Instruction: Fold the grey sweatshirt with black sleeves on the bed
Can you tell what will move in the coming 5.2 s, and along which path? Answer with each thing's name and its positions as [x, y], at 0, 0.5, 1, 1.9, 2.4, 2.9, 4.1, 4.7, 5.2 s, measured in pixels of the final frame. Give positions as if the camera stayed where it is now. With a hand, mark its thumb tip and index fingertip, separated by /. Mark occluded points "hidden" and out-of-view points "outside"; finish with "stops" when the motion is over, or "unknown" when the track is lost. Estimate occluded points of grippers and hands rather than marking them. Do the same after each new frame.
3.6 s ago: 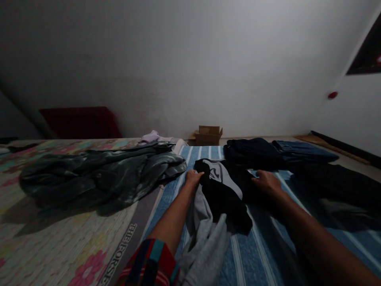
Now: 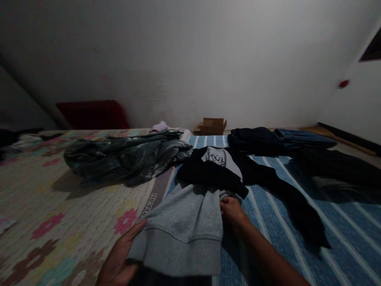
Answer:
grey sweatshirt with black sleeves: [205, 195] [206, 195] [213, 198] [218, 200] [220, 206] [218, 205] [226, 197] [227, 202] [228, 207]
right hand: [213, 206]/[221, 207] [227, 190]/[224, 193] [257, 209]/[256, 206] [270, 225]/[272, 225] [276, 245]/[270, 237] [277, 247]/[279, 249] [270, 149]/[272, 151] [257, 176]/[267, 186] [268, 181]/[270, 184]

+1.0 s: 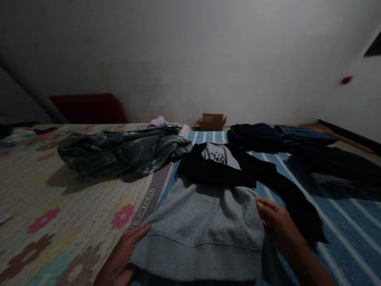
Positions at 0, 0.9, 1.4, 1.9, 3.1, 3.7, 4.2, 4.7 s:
grey sweatshirt with black sleeves: [211, 194] [216, 196] [218, 202] [216, 201] [224, 193] [225, 197] [226, 202] [225, 202]
left hand: [156, 231]/[153, 227] [156, 233]/[156, 228] [160, 238]/[161, 233] unknown
right hand: [256, 205]/[254, 202] [268, 220]/[270, 220] [273, 240]/[268, 232] [274, 242]/[275, 243] [270, 145]/[271, 147] [256, 172]/[265, 182] [267, 177]/[268, 180] [272, 219]/[272, 220]

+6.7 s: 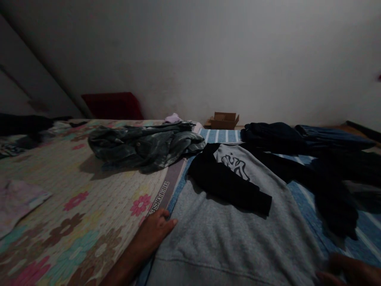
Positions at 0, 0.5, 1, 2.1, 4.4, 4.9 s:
grey sweatshirt with black sleeves: [235, 207] [228, 200] [226, 195] [229, 187] [224, 191] [224, 192]
grey-green mottled jacket: [147, 145] [147, 145] [147, 145] [142, 141] [145, 133] [145, 133]

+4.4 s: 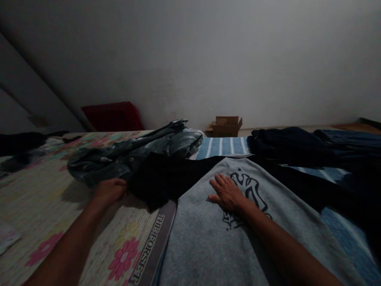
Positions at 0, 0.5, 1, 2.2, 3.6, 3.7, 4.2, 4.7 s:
left hand: [128, 188]/[129, 185] [184, 205]/[178, 210] [178, 206]/[175, 209] [204, 160]/[204, 159] [213, 202]/[210, 187] [214, 209]/[210, 192] [210, 210]/[206, 194] [250, 171]/[246, 165]
right hand: [209, 197]/[211, 182] [211, 193]/[211, 184] [216, 191]/[211, 185] [207, 198]/[210, 181] [217, 200]/[219, 182] [220, 209]/[222, 189] [253, 195]/[255, 189] [284, 166]/[289, 167]

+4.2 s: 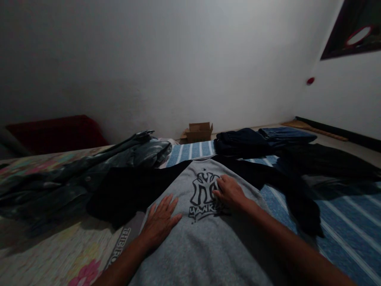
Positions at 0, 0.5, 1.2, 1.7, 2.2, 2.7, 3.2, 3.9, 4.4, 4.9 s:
grey sweatshirt with black sleeves: [207, 221] [209, 219] [211, 219] [209, 216] [209, 217] [208, 220] [208, 220] [210, 224] [211, 227] [216, 233]
left hand: [179, 215]/[177, 201] [214, 172]/[212, 167] [226, 171]/[218, 164] [230, 175]/[225, 167] [235, 180]/[230, 172] [234, 185]/[231, 177] [237, 185]/[232, 177] [249, 194]/[241, 182] [260, 213]/[250, 195] [220, 235]/[217, 215]
right hand: [215, 192]/[217, 186] [240, 163]/[245, 163] [247, 161]/[249, 161] [238, 178]/[235, 176] [243, 189]/[241, 181] [264, 188]/[265, 193] [258, 188]/[262, 190] [260, 197]/[267, 204] [267, 216]/[274, 224] [273, 229]/[276, 237]

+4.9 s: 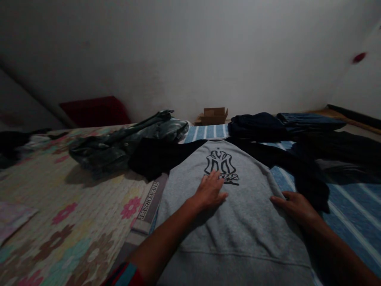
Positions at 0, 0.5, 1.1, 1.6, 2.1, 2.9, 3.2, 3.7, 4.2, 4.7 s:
left hand: [225, 195]/[224, 182] [162, 207]/[159, 206] [159, 210]/[157, 219] [164, 215]/[159, 223] [161, 217]/[156, 231] [164, 212]/[156, 225] [165, 223]/[165, 223] [162, 225]/[158, 230] [164, 229]/[160, 234] [162, 230]/[159, 234]
right hand: [272, 197]/[273, 204] [281, 191]/[277, 203] [281, 194]/[280, 202] [277, 202]/[282, 212] [280, 210]/[282, 219] [280, 222]/[276, 227] [279, 224]/[276, 229] [282, 225]/[282, 231] [286, 223]/[289, 221] [237, 242]/[235, 215]

